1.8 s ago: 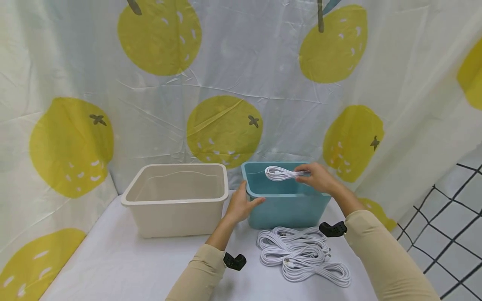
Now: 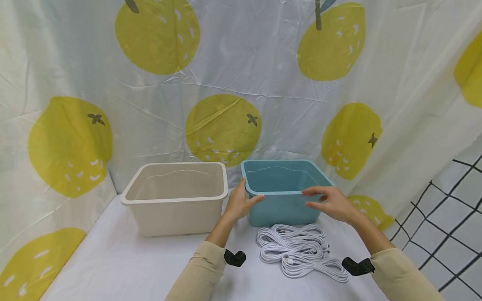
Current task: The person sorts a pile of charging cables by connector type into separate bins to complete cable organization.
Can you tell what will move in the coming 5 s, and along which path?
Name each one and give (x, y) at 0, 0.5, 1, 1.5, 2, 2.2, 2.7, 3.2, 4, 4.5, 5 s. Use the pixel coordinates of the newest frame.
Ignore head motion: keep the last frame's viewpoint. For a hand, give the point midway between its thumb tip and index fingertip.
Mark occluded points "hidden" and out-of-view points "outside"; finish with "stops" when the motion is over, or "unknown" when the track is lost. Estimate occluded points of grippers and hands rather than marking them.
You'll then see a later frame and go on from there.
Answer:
long coiled white cable: (295, 250) (295, 250) (295, 250) (295, 250) (298, 247) (298, 242) (300, 231) (304, 203) (297, 176) hidden hidden
right hand: (309, 200) (310, 226) (309, 242) (308, 249) (308, 246) (310, 240) (314, 230) (321, 202) (313, 174) (304, 170) (303, 176)

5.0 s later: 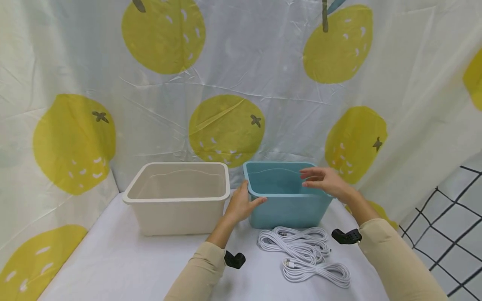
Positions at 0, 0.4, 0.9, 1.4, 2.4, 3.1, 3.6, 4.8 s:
figure-eight white cable bundle: (316, 271) (316, 271) (316, 271) (316, 271) (315, 269) (317, 253) (314, 233) (297, 180)
right hand: (307, 179) (309, 187) (311, 211) (315, 239) (319, 274) (319, 256) (317, 235) (303, 180)

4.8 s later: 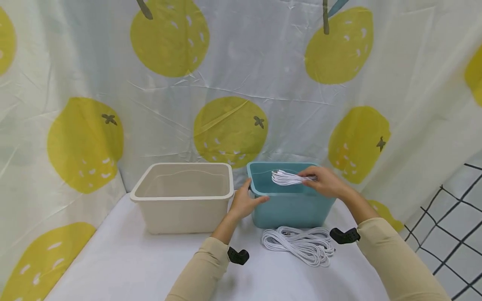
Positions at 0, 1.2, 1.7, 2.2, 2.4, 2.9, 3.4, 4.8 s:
thick coiled white cable: (294, 248) (294, 248) (294, 248) (294, 248) (294, 248) (294, 248) (293, 247) (297, 235)
right hand: (305, 179) (297, 178) (298, 194) (297, 215) (297, 224) (294, 240) (293, 249) (298, 236)

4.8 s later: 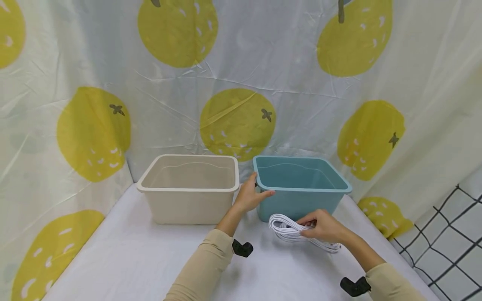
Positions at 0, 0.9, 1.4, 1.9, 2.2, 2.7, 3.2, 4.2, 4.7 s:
thick coiled white cable: (304, 231) (310, 190) (306, 174) hidden hidden hidden hidden hidden hidden
right hand: (303, 232) (314, 192) (309, 176) (303, 173) (306, 172) (313, 179) (313, 190) (314, 222) (314, 231)

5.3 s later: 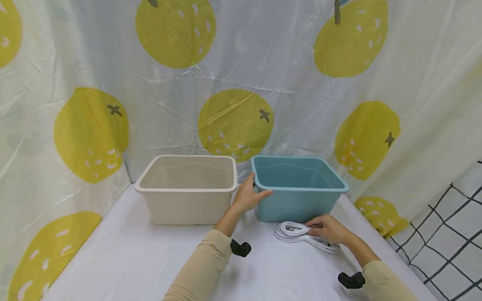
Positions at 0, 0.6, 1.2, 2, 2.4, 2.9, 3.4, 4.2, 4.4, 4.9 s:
compact coiled white cable: (307, 229) (305, 220) (308, 203) (301, 170) (298, 171) hidden hidden hidden hidden hidden
right hand: (312, 231) (312, 222) (318, 204) (309, 171) (304, 172) (304, 174) (306, 183) (315, 213) (313, 224) (310, 238)

